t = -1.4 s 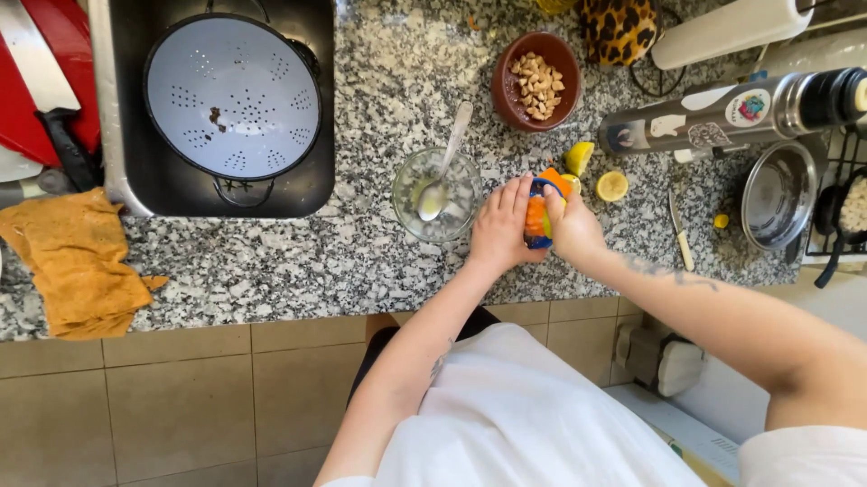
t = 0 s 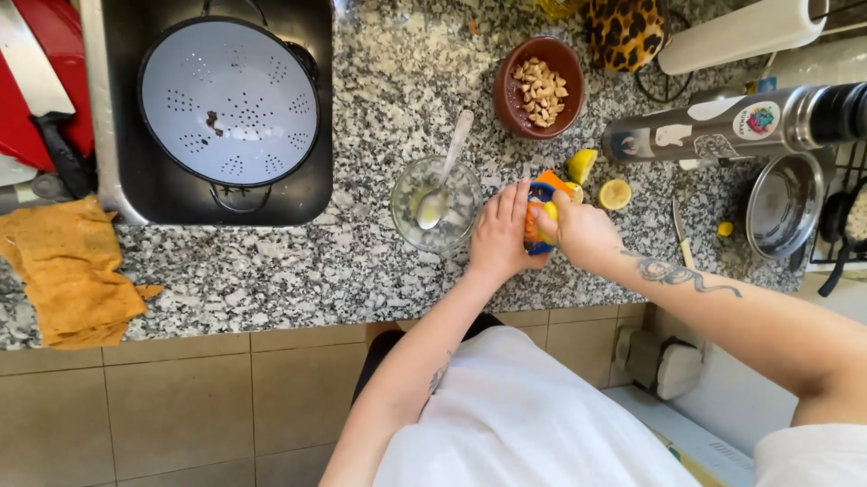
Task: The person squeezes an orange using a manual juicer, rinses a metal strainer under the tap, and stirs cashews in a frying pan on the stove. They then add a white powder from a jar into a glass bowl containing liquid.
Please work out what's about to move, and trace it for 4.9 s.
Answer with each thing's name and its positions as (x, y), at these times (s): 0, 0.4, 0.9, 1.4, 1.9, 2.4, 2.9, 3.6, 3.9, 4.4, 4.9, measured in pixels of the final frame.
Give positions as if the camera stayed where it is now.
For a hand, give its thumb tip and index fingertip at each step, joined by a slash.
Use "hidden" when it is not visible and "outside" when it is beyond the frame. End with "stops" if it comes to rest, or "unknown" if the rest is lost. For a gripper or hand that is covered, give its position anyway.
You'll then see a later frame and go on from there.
yellow lemon half: (547, 216) (545, 216) (577, 207) (600, 225) (582, 220) (535, 216) (535, 227) (531, 230) (531, 225) (539, 225) (539, 220)
left hand: (538, 257)/(524, 181) (543, 259)/(528, 181) (567, 276)/(544, 186) (570, 199)/(570, 184) (561, 274)/(561, 192) (547, 266)/(544, 182) (535, 257)/(529, 175) stops
right hand: (536, 217)/(560, 212) (546, 189)/(548, 211) (617, 216)/(605, 206) (644, 262)/(649, 219) (621, 255)/(626, 218) (545, 255)/(564, 201) (532, 240)/(564, 215) (526, 243)/(560, 214) (520, 240)/(555, 215) (520, 235)/(560, 217) (525, 229)/(564, 205)

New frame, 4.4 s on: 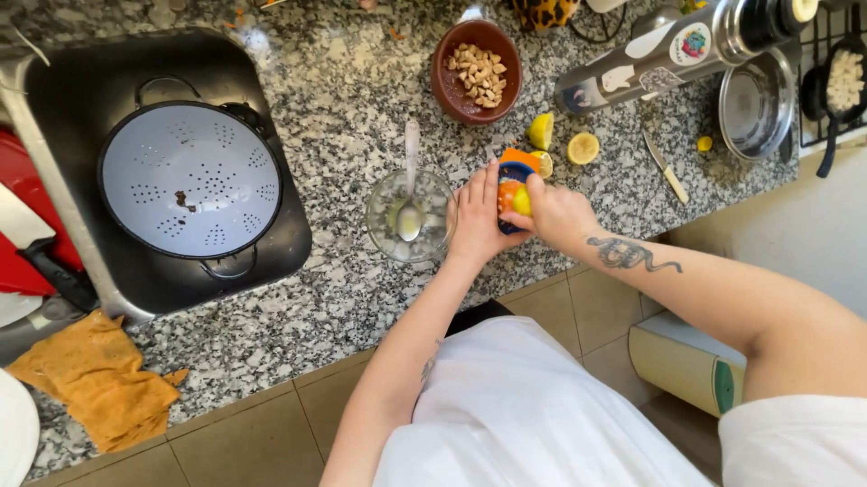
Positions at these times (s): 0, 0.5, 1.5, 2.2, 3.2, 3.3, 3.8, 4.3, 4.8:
yellow lemon half: (522, 202) (519, 197) (568, 128) (549, 99) stops
left hand: (524, 238)/(493, 162) (524, 238)/(494, 162) (549, 244)/(510, 160) (531, 220)/(527, 181) (425, 241)/(421, 235) (391, 262)/(388, 257) (243, 343)/(247, 333) (109, 377)/(121, 371) outside
right hand: (505, 220)/(537, 192) (507, 214)/(536, 182) (587, 121)/(589, 129) (613, 143)/(610, 139) (573, 164)/(571, 160) (546, 152)/(547, 145) (525, 161)/(526, 152) unknown

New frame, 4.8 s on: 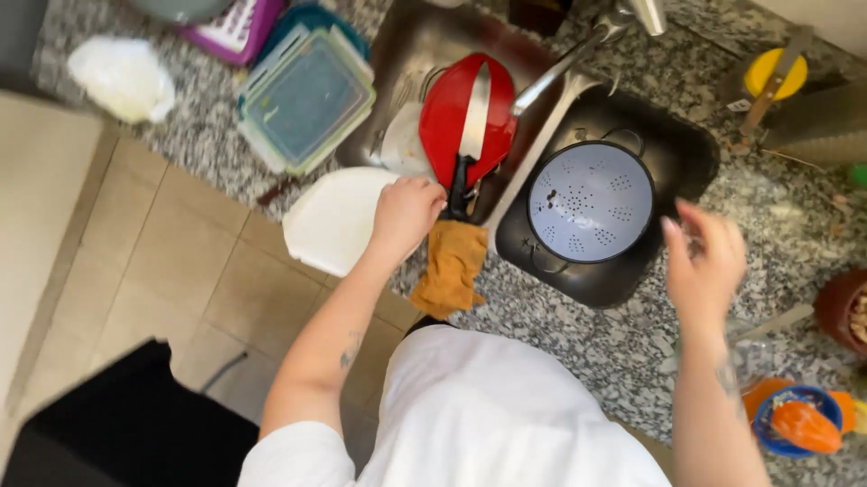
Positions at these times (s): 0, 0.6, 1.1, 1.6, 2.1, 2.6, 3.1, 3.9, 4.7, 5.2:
small metal strainer: hidden hidden hidden hidden (508, 114) (506, 121) (507, 107) (508, 116) (524, 116) (532, 120)
chrome faucet lever: (648, 15) outside outside stops
left hand: (442, 204)/(440, 205) (441, 192)/(439, 191) (472, 177)/(447, 172) (551, 119)/(538, 110) (501, 107)/(506, 113) (498, 91)/(510, 109) (496, 87)/(508, 102) (501, 99)/(511, 89) (508, 116)/(517, 101) (504, 113)/(512, 109)
right hand: (671, 221)/(682, 204) (632, 11)/outside (617, 59)/(636, 51) (544, 101)/(520, 104) (503, 124)/(533, 98) (483, 133)/(512, 107) (500, 129)/(524, 98) (508, 121)/(527, 102) (546, 111)/(551, 103) (547, 128)/(558, 118)

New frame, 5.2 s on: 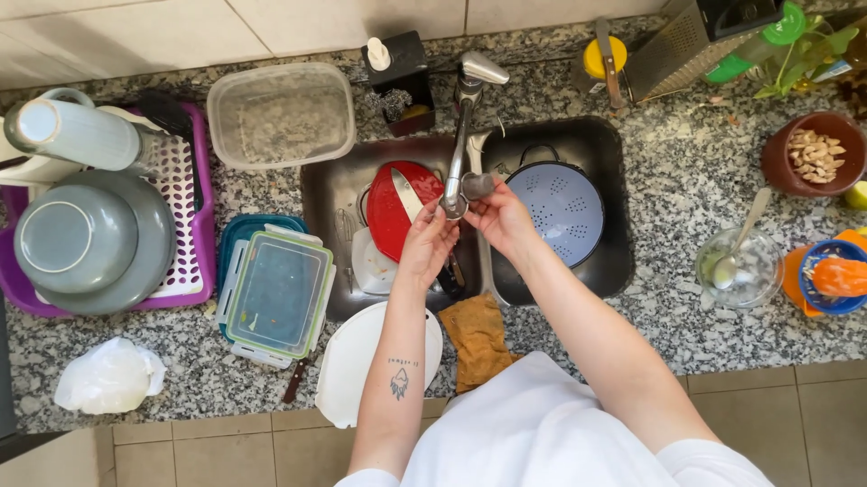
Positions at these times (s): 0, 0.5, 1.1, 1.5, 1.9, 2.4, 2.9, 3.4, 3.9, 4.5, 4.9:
blue and orange citrus juicer: (832, 276) (832, 276) (832, 276) (832, 276) (832, 276) (832, 276) (832, 276) (832, 276) (843, 287) (836, 312) (856, 313)
small metal strainer: (465, 196) (462, 197) (453, 211) (451, 213) (443, 239) (495, 262) (503, 265) (523, 261) (621, 278) (666, 262) (696, 258)
left hand: (442, 206)/(444, 198) (444, 203)/(436, 192) (468, 224)/(446, 195) (454, 228)/(437, 192) (455, 259)/(432, 241) (513, 291)/(487, 248) (510, 286)/(498, 257) (533, 272)/(509, 255) (635, 293)/(604, 271) (672, 272)/(657, 266) (704, 273)/(688, 272)
right hand: (479, 193)/(482, 181) (481, 185)/(484, 180) (463, 200)/(465, 193) (496, 118)/(499, 76) (511, 155)/(501, 120) (523, 265)/(515, 244) (615, 316)/(610, 294) outside outside outside outside

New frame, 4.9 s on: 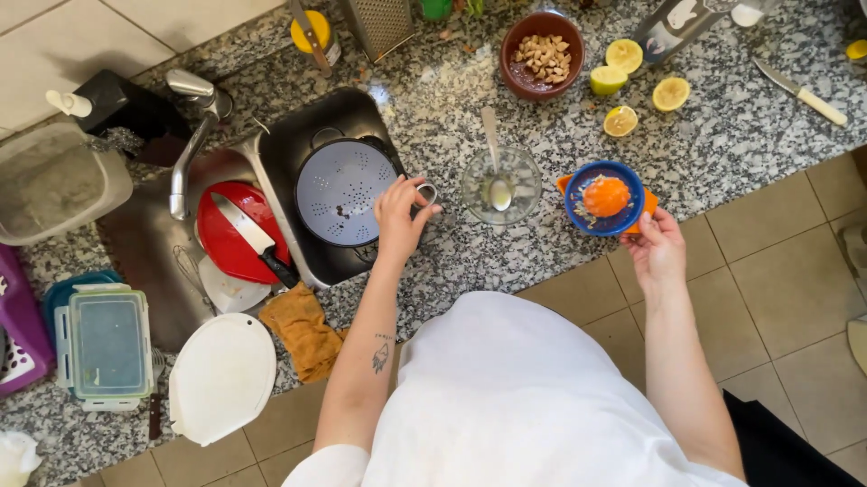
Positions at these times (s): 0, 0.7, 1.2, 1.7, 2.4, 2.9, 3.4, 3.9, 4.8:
blue and orange citrus juicer: (604, 198) (587, 191) (556, 187) (553, 180) (554, 173) (551, 169) (549, 168) (544, 167) (534, 163)
small metal strainer: (424, 195) (450, 184) (486, 183) stops
left hand: (438, 206)/(423, 210) (461, 198)/(447, 164) (489, 196)/(484, 166) (494, 194)/(486, 168) stops
right hand: (645, 215)/(646, 209) (634, 205)/(634, 200) (603, 192)/(607, 184) (601, 182)/(605, 172) (600, 165)/(606, 152) (596, 159)/(602, 145) (592, 154)/(598, 140) (584, 151)/(590, 136) (570, 147)/(576, 131)

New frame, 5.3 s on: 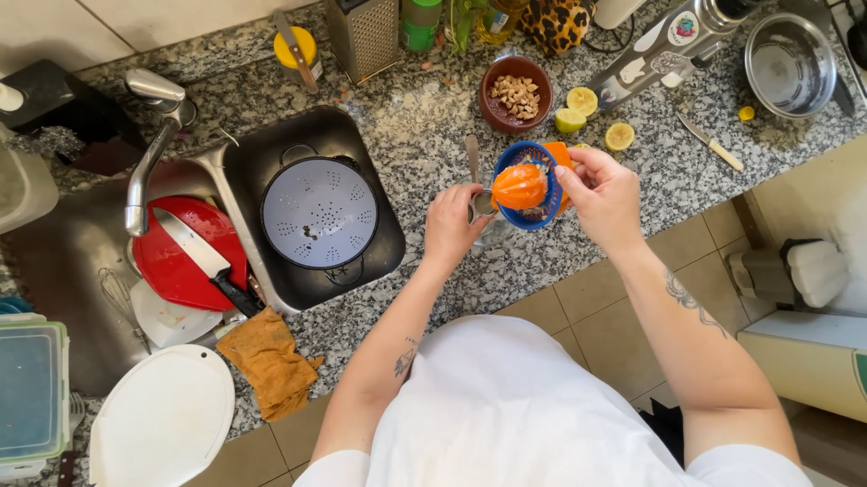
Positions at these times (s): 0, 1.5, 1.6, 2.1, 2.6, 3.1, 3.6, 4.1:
blue and orange citrus juicer: (527, 185) (585, 207) (581, 210) (570, 203) stops
small knife with cream handle: (711, 142) (711, 142) (711, 142) (711, 142) (711, 142) (734, 166) (566, 201) (547, 209)
right hand: (564, 168)/(567, 154) (617, 222)/(617, 219) (612, 224)/(611, 221) (641, 219)/(635, 223) (713, 187)/(726, 169) (734, 181)/(742, 180) (598, 200)/(594, 194) (572, 210)/(566, 201)

